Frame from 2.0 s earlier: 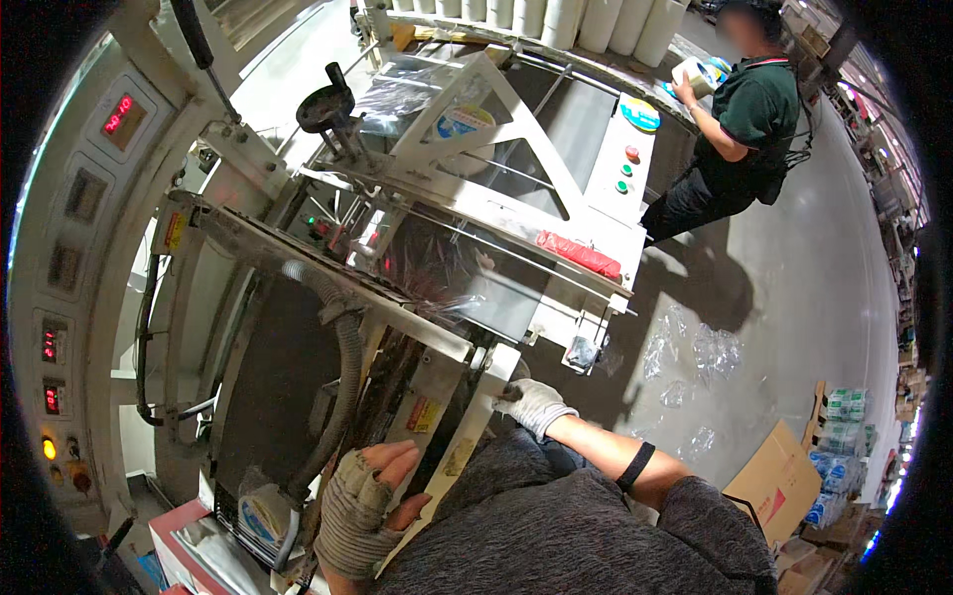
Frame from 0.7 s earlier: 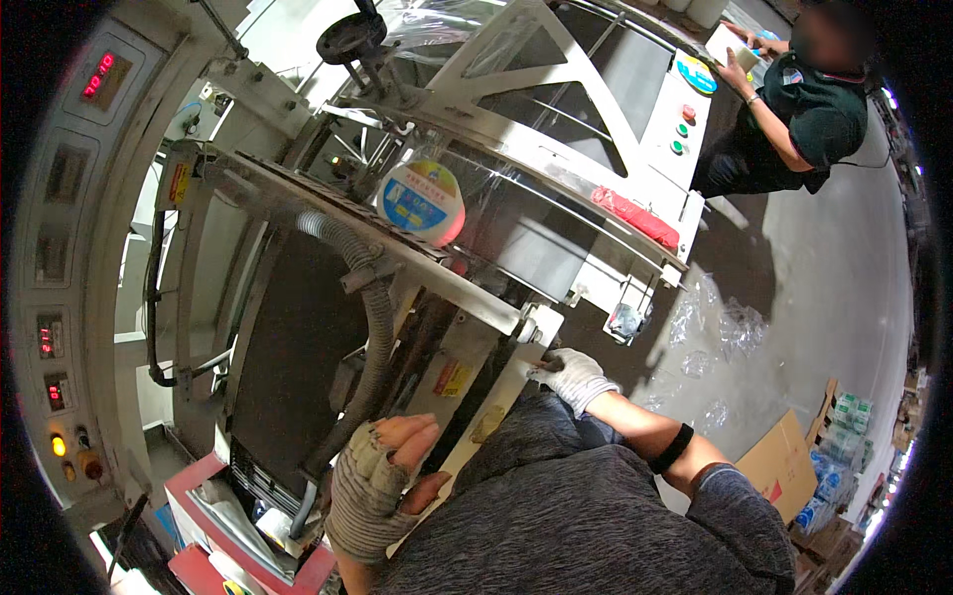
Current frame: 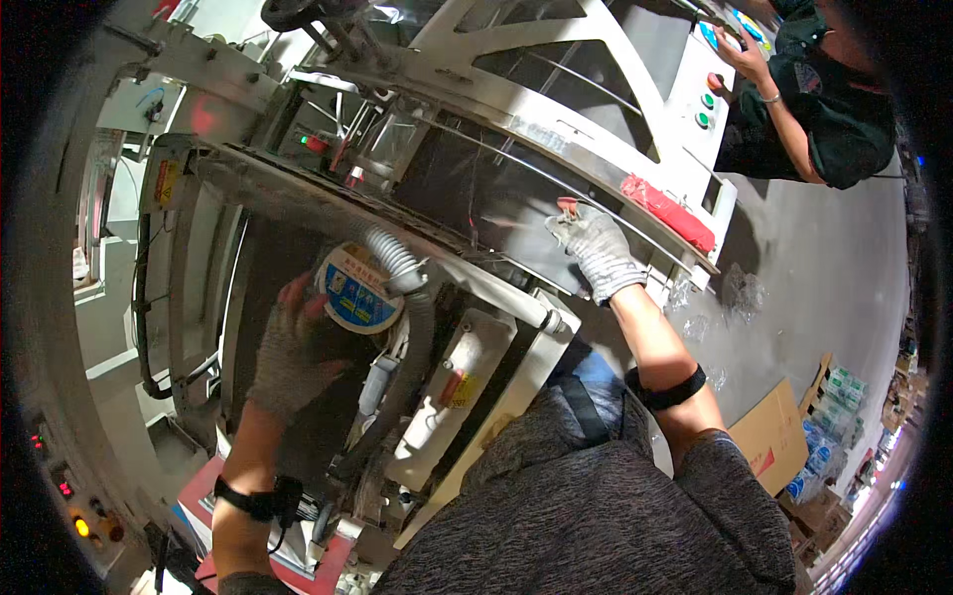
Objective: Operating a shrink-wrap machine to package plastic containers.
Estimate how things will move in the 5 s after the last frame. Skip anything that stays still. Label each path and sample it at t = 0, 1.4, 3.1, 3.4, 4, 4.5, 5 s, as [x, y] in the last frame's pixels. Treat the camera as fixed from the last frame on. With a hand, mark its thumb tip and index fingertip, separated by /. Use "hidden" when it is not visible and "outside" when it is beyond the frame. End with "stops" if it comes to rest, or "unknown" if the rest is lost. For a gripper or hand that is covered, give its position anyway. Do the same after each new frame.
white round container with blue label: [362, 287] [300, 450] [300, 450] hidden hidden hidden hidden
white round container with blue label: hidden hidden hidden hidden [357, 289] [376, 277] [325, 356]
clear shrink-wrap film: [491, 211] [501, 239] [501, 239] [501, 239] [449, 206] [486, 190] [485, 204]
left hand: [339, 356]/[329, 291] [278, 468]/[240, 432] [401, 533]/[376, 513] [273, 477]/[255, 444] [353, 350]/[331, 281] [387, 324]/[362, 254] [321, 388]/[296, 343]
right hand: [547, 226]/[559, 210] [555, 357]/[571, 345] [548, 374]/[564, 360] [584, 283]/[594, 284] [535, 221]/[548, 206] [538, 222]/[542, 215] [530, 221]/[537, 209]

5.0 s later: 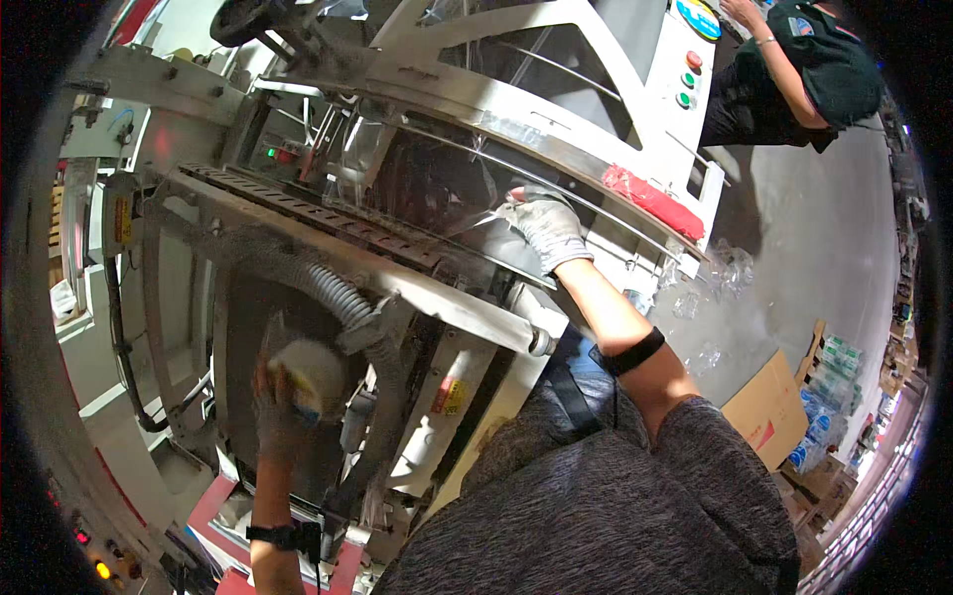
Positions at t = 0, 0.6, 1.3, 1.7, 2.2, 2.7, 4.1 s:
white round container with blue label: [308, 379] outside outside outside outside hidden hidden
white round container with blue label: [781, 15] [781, 15] [781, 15] [781, 15] [781, 15] [781, 15] [309, 370]
clear shrink-wrap film: [454, 208] [467, 241] [467, 241] [467, 241] [467, 241] [467, 241] [449, 214]
left hand: [311, 406]/[279, 365] [405, 575]/[351, 536] [480, 535]/[471, 512] [472, 535]/[466, 511] [442, 559]/[428, 548] [258, 465]/[244, 432] [319, 405]/[282, 357]
right hand: [505, 216]/[512, 202] [527, 372]/[544, 354] [526, 364]/[538, 343] [525, 368]/[541, 349] [546, 362]/[554, 347] [574, 271]/[584, 276] [501, 210]/[510, 203]

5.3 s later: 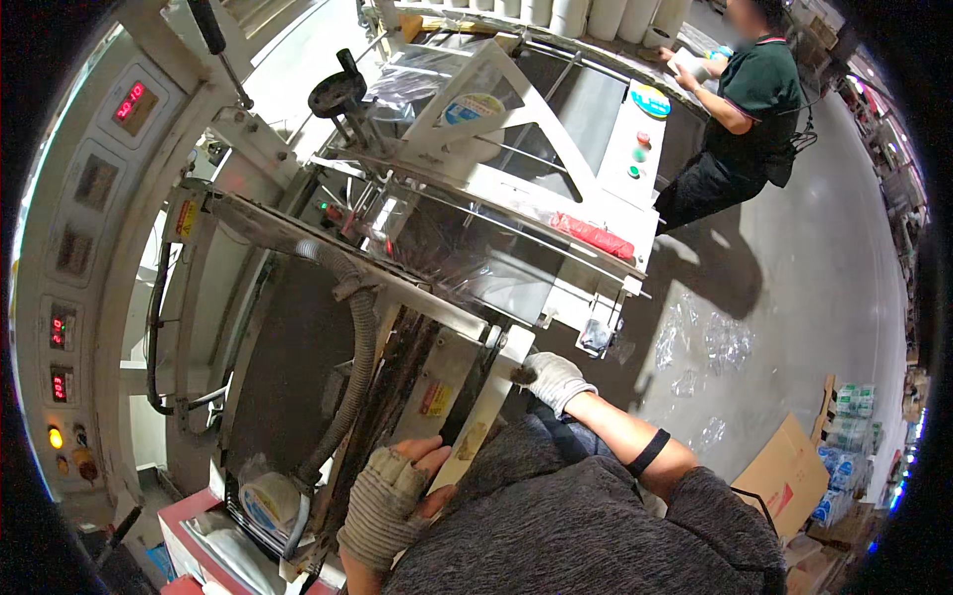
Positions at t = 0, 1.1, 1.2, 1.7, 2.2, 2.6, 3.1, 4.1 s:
left hand: [449, 492]/[446, 448] [397, 480]/[389, 444] [362, 473]/[351, 446] [252, 412]/[251, 375] [107, 473]/[108, 481] [79, 443]/[86, 440] [75, 449]/[78, 437] [387, 506]/[388, 510]
right hand: [513, 381]/[527, 374] [536, 360]/[547, 365] [547, 339]/[557, 347] [534, 304]/[536, 303] [578, 301]/[575, 291] [575, 308]/[575, 309] [580, 312]/[584, 314] [571, 345]/[581, 346]

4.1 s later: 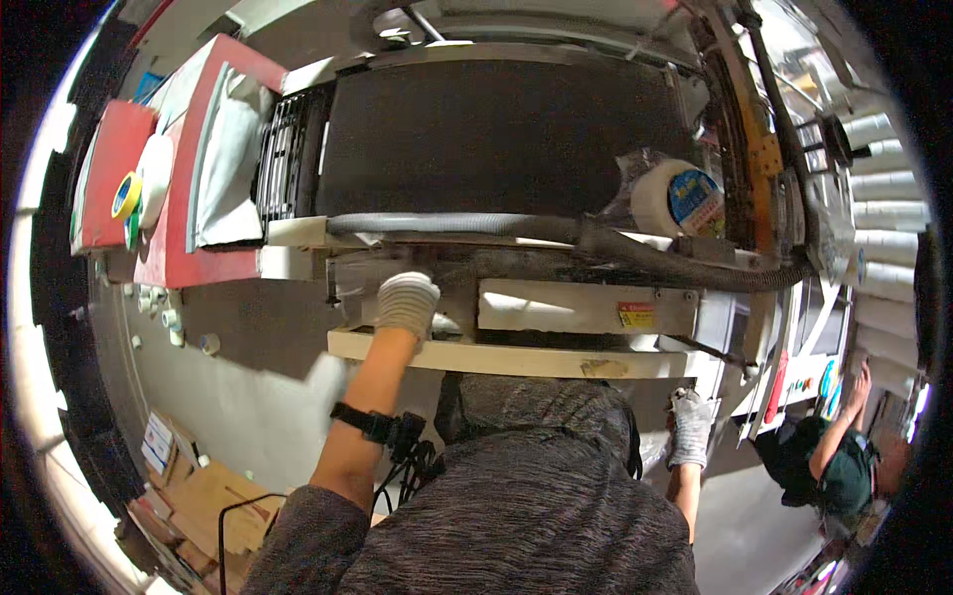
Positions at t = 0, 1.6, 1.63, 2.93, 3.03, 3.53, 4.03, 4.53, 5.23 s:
white round container with blue label: [676, 201] [676, 201] [676, 201] [642, 199] [651, 197] [667, 207] [640, 214] [638, 204] [636, 190]
left hand: [430, 293]/[420, 294] [373, 336]/[367, 315] [371, 333]/[366, 315] [650, 185]/[657, 170] [671, 186]/[678, 174] [626, 211]/[688, 188] [615, 213]/[652, 198] [617, 202]/[652, 180] [549, 174]/[586, 120]
right hand: [676, 396]/[675, 403] [453, 326]/[435, 305] [459, 329]/[442, 307] [686, 388]/[681, 387] [700, 385]/[694, 383] [715, 352]/[710, 346] [716, 348]/[711, 344] [752, 441]/[744, 438] [782, 386]/[790, 385]

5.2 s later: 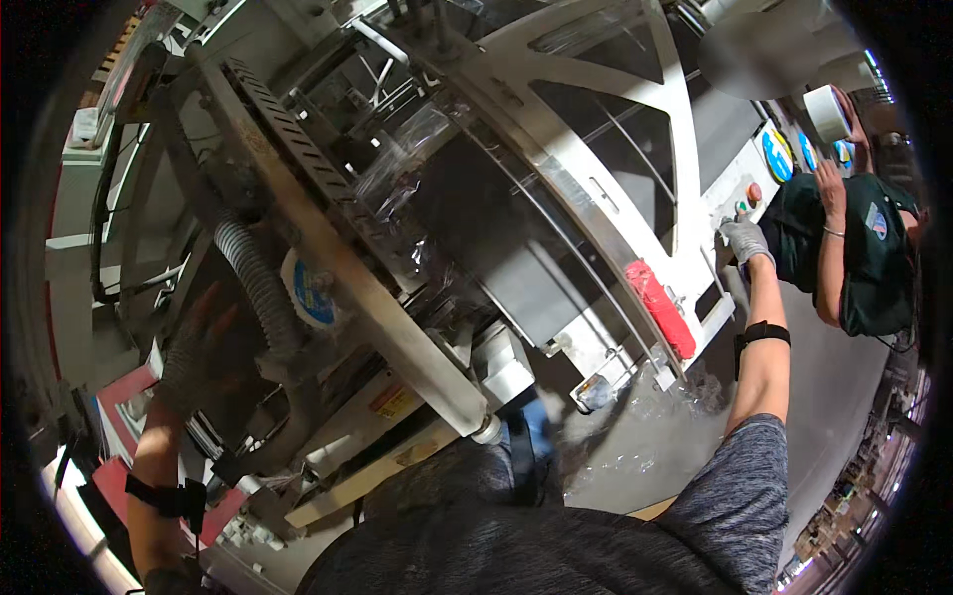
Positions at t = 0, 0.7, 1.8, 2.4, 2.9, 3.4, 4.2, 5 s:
white round container with blue label: [316, 289] [316, 289] [343, 289] [328, 297] [248, 286] [189, 302] [134, 408] [152, 452]
left hand: [238, 378]/[226, 303] [224, 367]/[238, 311] [338, 329]/[338, 238] [315, 336]/[339, 250] [248, 314]/[219, 257] [151, 305]/[164, 284] [109, 472]/[108, 417] [153, 416]/[146, 410]
right hand: [726, 226]/[739, 210] [730, 219]/[741, 210] [729, 222]/[742, 216] [730, 234]/[731, 225] [745, 230]/[744, 216] [737, 218]/[740, 210] [299, 576]/[249, 570] [546, 431]/[546, 421]

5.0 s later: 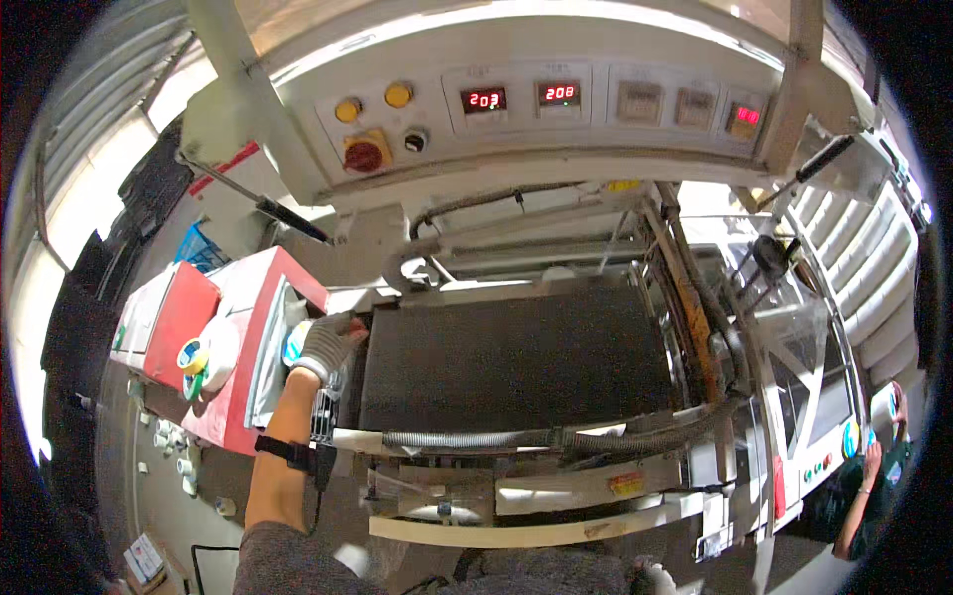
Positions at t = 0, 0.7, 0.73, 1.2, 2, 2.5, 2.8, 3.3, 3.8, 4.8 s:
clear shrink-wrap film: [717, 403] [717, 403] [717, 403] [717, 403] [710, 422] [714, 423] [717, 423] [723, 415] [717, 422] [716, 418]
left hand: [363, 331]/[356, 319] [397, 122]/[398, 117] [397, 115]/[397, 110] [362, 114]/[365, 107] [385, 201]/[391, 193] [466, 262]/[469, 254] [466, 282]/[457, 278] [510, 295]/[503, 289] [542, 297]/[544, 287] [597, 338]/[589, 324]
right hand: [636, 582]/[638, 576] [642, 575]/[644, 565] [642, 575]/[644, 565] [637, 572]/[631, 566] [720, 467]/[714, 468] [725, 470]/[723, 477] [737, 488]/[727, 496] [735, 496]/[731, 501] [736, 490]/[732, 498] [737, 466]/[733, 466]

